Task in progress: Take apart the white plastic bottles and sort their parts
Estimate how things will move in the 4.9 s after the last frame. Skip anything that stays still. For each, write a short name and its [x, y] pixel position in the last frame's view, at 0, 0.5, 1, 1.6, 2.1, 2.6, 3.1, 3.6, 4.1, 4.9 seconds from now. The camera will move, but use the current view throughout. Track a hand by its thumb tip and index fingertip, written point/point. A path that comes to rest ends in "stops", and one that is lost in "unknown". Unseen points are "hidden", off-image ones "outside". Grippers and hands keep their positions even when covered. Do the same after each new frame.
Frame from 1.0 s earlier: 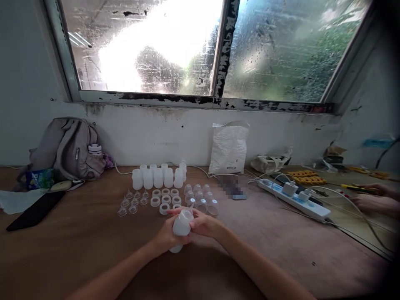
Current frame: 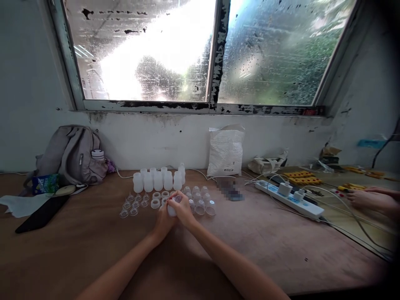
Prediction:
white plastic bottle: [171, 209] [165, 207] [174, 213] [175, 215] [177, 217] [178, 214] [162, 206] [166, 213] [167, 218] [161, 199]
white screw ring with teat: [173, 199] [169, 198] [175, 200] [175, 201] [177, 205] [176, 203] [177, 205] [183, 215] [184, 220] [174, 187]
clear dome cap: [191, 206] [191, 206] [191, 206] [193, 186] [177, 199] [175, 198] [184, 204] [190, 216] [191, 220] [179, 183]
left hand: [179, 214]/[175, 201] [171, 209]/[167, 199] [181, 214]/[174, 207] [182, 214]/[176, 199] [185, 219]/[177, 202] [185, 224]/[182, 209] [161, 199]/[161, 196] [163, 202]/[166, 207] [162, 207]/[165, 212] [163, 201]/[159, 193]
right hand: [170, 200]/[171, 198] [163, 196]/[165, 192] [189, 192]/[193, 194] [192, 188]/[194, 180] [180, 203]/[176, 189] [182, 206]/[178, 193] [185, 199]/[183, 198] [188, 190]/[182, 206] [189, 192]/[183, 211] [179, 183]/[177, 183]

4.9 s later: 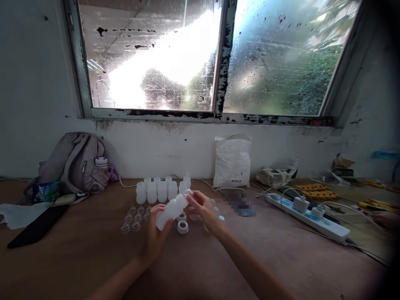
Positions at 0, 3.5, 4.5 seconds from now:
white plastic bottle: [168, 215] [179, 186] [179, 186]
white screw ring with teat: [181, 202] [179, 179] [179, 179]
clear dome cap: [187, 197] [179, 175] [179, 175]
white screw ring: [182, 227] [184, 229] [194, 231]
clear silicone teat: [136, 226] [136, 226] [186, 242]
left hand: [169, 217]/[165, 208] [180, 225]/[182, 226] [189, 241]/[192, 236]
right hand: [188, 197]/[185, 197] [190, 239]/[183, 227] [195, 225]/[194, 222]

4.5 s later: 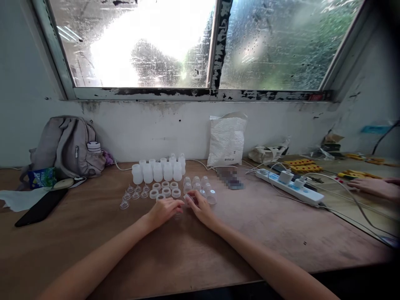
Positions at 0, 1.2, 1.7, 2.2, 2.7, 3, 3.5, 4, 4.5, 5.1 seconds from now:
white screw ring: [186, 203] [177, 210] [180, 205] [181, 206] [183, 205] [178, 204] [175, 207] [174, 207] [176, 210] [180, 205]
left hand: [181, 211]/[184, 207] [183, 219]/[185, 203] [182, 208]/[185, 207] [182, 208]/[185, 207] [183, 208]/[183, 203] [178, 201]/[177, 203] [175, 207]/[173, 206] [175, 206]/[177, 201] [179, 207]/[175, 205] [162, 168]/[163, 168]
right hand: [188, 198]/[187, 196] [182, 207]/[181, 208] [184, 200]/[185, 204] [185, 199]/[187, 204] [188, 197]/[185, 197] [183, 205]/[182, 194] [179, 214]/[174, 204] [180, 213]/[174, 201] [181, 205]/[180, 206] [186, 200]/[186, 203]

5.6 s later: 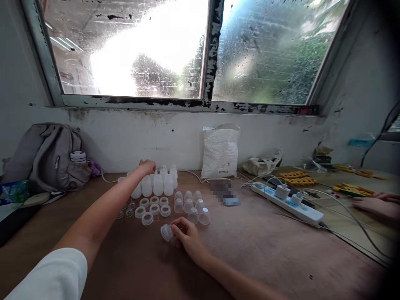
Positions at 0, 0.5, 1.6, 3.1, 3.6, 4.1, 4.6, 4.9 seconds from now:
white screw ring: [166, 232] [167, 232] [183, 213] [176, 218] [174, 214] [177, 219] [179, 224] [182, 225]
clear silicone teat: [172, 235] [172, 233] [187, 209] [176, 213] [174, 207] [179, 212] [180, 216] [183, 218]
white plastic bottle: [153, 177] [154, 172] [177, 228] [175, 239] [174, 236] [174, 243] [176, 247] [177, 249]
left hand: [156, 170]/[155, 167] [153, 164]/[153, 165] [188, 235]/[183, 218] [186, 247]/[188, 222] [185, 238]/[185, 219] [184, 244]/[185, 230] [187, 248]/[184, 232] [188, 254]/[188, 238]
right hand: [172, 224]/[172, 227] [172, 224]/[172, 227] [191, 207]/[188, 209] [177, 236]/[176, 215] [177, 226]/[177, 210] [179, 224]/[176, 210] [180, 222]/[174, 215] [180, 230]/[175, 219]

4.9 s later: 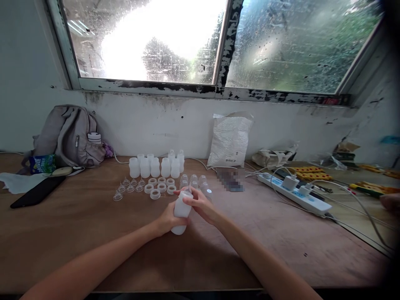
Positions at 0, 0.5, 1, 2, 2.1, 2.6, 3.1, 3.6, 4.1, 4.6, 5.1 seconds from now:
white screw ring: [186, 197] [189, 201] [194, 199] [179, 182] [179, 184] [191, 191] [193, 186] [196, 191] [201, 200] [197, 205] [196, 206]
clear silicone teat: [188, 191] [191, 197] [196, 192] [178, 177] [178, 178] [194, 183] [196, 180] [202, 186] [208, 198] [203, 205] [203, 206]
white plastic bottle: [181, 217] [183, 220] [189, 220] [183, 198] [182, 200] [184, 207] [183, 202] [185, 205] [186, 206] [181, 207] [181, 208]
clear dome cap: hidden hidden hidden [197, 179] [198, 178] [201, 178] [196, 180] [202, 186] [209, 198] [204, 205] [203, 206]
left hand: [190, 222]/[191, 210] [190, 226]/[191, 215] [197, 223]/[196, 219] [184, 194]/[188, 190] [182, 195]/[189, 190] [184, 197]/[194, 197] [182, 189]/[193, 192] [187, 193]/[195, 195] [186, 192]/[190, 189] [176, 186]/[180, 189] [176, 188]/[181, 192]
right hand: [185, 200]/[181, 192] [180, 201]/[179, 197] [185, 194]/[187, 196] [200, 179]/[201, 174] [202, 177]/[203, 172] [207, 174]/[206, 170] [201, 178]/[198, 174] [205, 176]/[202, 181] [201, 177]/[196, 193] [196, 187]/[194, 199] [194, 192]/[193, 199]

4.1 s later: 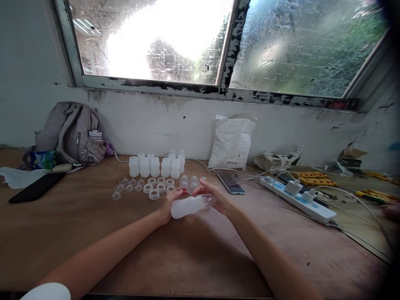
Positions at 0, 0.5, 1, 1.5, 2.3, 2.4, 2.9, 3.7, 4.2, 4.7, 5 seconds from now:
white screw ring: [200, 203] [196, 207] [196, 209] [196, 212] [200, 204] [200, 203] [203, 203] [193, 192] [192, 194] [179, 166] [159, 128]
clear silicone teat: [208, 201] [203, 207] [202, 209] [202, 212] [206, 202] [206, 201] [209, 199] [195, 186] [192, 188] [178, 160] [157, 123]
white plastic bottle: [184, 208] [180, 208] [180, 210] [181, 212] [186, 211] [185, 210] [191, 212] [188, 208] [190, 210] [181, 185] [163, 141]
clear dome cap: [209, 201] [204, 207] [203, 209] [203, 211] [207, 202] [206, 201] [209, 199] [195, 186] [192, 188] [178, 159] [157, 123]
left hand: [185, 193]/[190, 191] [176, 187]/[179, 190] [176, 189]/[180, 193] [180, 194]/[185, 200] [184, 197]/[191, 198] [183, 196]/[190, 198] [188, 198]/[194, 201] [191, 205]/[192, 193] [188, 206]/[188, 189] [181, 166]/[181, 157] [162, 128]/[160, 121]
right hand: [202, 179]/[196, 195] [196, 188]/[193, 201] [193, 193]/[193, 201] [192, 197]/[193, 203] [206, 185]/[204, 191] [205, 186]/[202, 192] [208, 182]/[206, 186] [203, 183]/[196, 179] [196, 190]/[191, 183] [200, 184]/[194, 182] [206, 179]/[202, 182]

